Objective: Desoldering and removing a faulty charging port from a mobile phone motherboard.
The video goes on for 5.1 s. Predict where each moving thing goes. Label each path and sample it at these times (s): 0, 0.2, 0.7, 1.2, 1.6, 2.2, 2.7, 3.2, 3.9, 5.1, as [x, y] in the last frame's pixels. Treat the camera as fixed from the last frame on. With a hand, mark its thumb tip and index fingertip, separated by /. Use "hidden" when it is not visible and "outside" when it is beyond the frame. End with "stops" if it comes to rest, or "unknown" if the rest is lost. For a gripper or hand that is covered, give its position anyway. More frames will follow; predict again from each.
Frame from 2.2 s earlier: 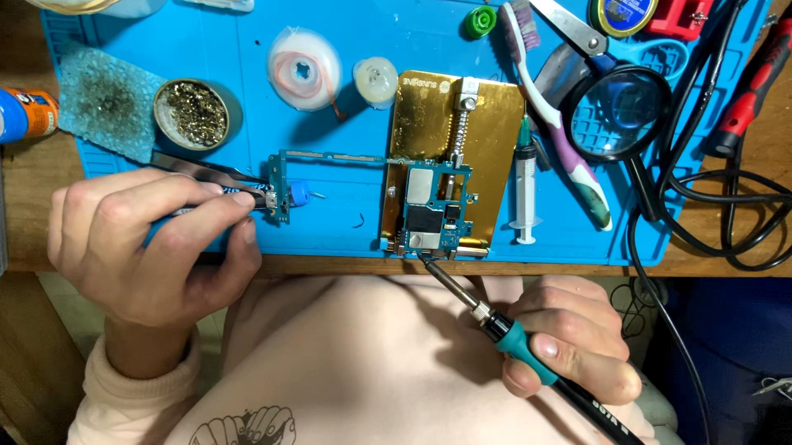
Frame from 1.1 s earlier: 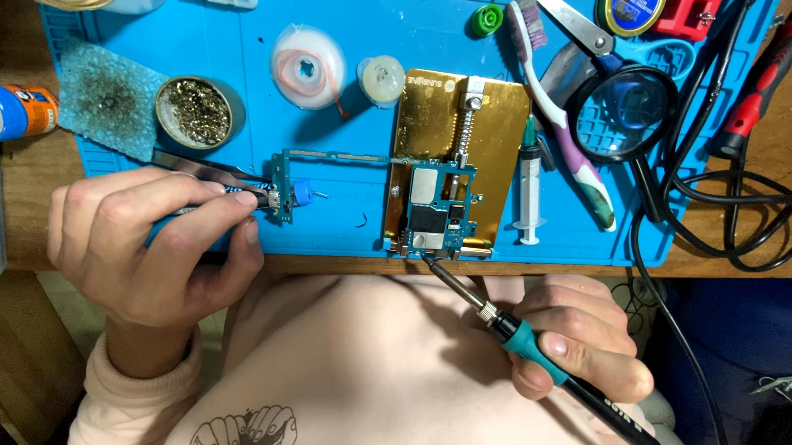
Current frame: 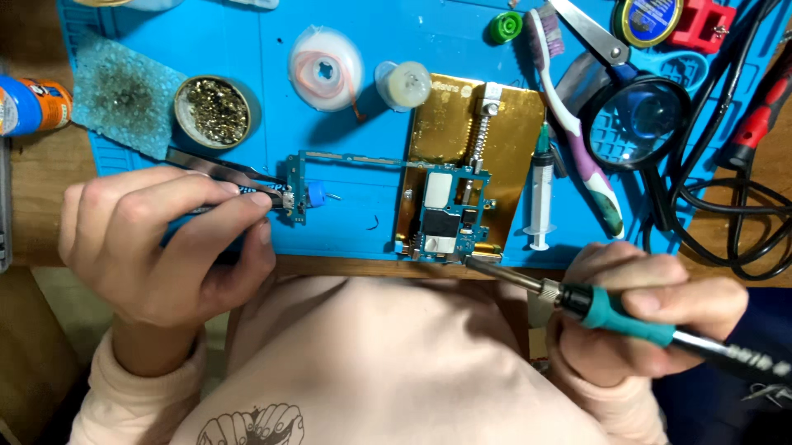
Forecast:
soldering iron with teal grip and black cord: [622, 318] [607, 267] [589, 255] [582, 249] [575, 237] [575, 232] [579, 234] [576, 232] [573, 223] [562, 219]
left hand: [255, 213]/[264, 195] [244, 212]/[262, 200] [237, 214]/[254, 198] [239, 205]/[253, 194] [234, 207]/[254, 198] [237, 208]/[254, 192] [241, 210]/[256, 191] [237, 208]/[254, 192] [241, 212]/[256, 193] [238, 217]/[255, 196]
right hand: [643, 357]/[648, 304] [646, 294]/[618, 252] [622, 274]/[605, 240] [616, 265]/[597, 236] [607, 244]/[589, 222] [604, 241]/[587, 220] [605, 244]/[594, 220] [601, 241]/[590, 213] [595, 226]/[588, 204] [585, 217]/[564, 196]

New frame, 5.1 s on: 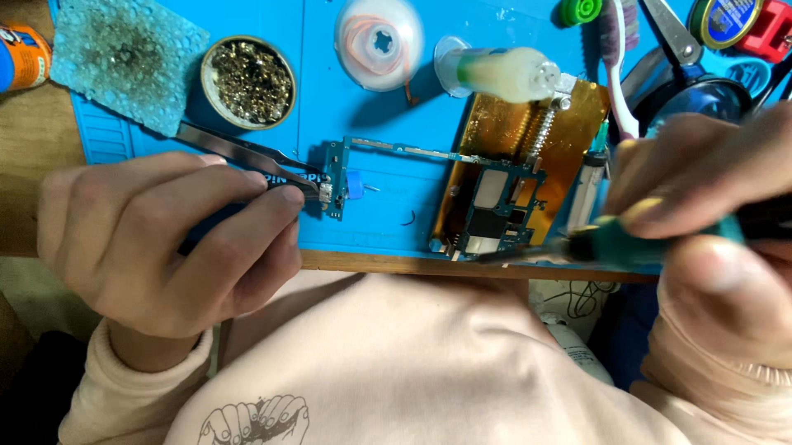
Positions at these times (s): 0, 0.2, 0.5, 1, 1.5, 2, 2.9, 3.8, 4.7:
soldering iron with teal grip and black cord: [656, 241] [740, 305] [588, 411] outside hidden hidden [321, 318] [335, 300] [332, 304]
left hand: [285, 216]/[298, 190] [283, 222]/[295, 199] [273, 251]/[292, 226] outside unknown
right hand: [694, 244]/[655, 214] [774, 319]/[660, 308] [563, 417]/[612, 417] outside [544, 395]/[696, 397] [784, 417]/[669, 407] [686, 350]/[598, 335] [694, 322]/[613, 321] [699, 327]/[611, 323]

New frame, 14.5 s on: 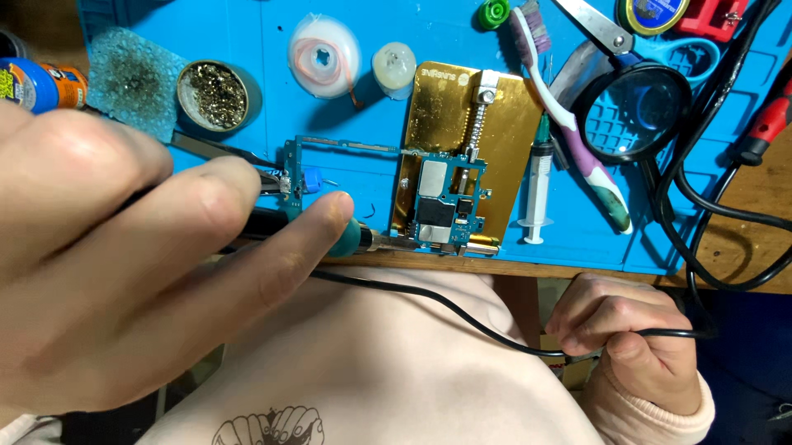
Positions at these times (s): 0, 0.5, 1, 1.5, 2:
soldering iron with teal grip and black cord: hidden [278, 290] [483, 321] [601, 359] [778, 271]
right hand: [620, 340]/[571, 352] [587, 352]/[550, 346] outside outside/[722, 293] outside

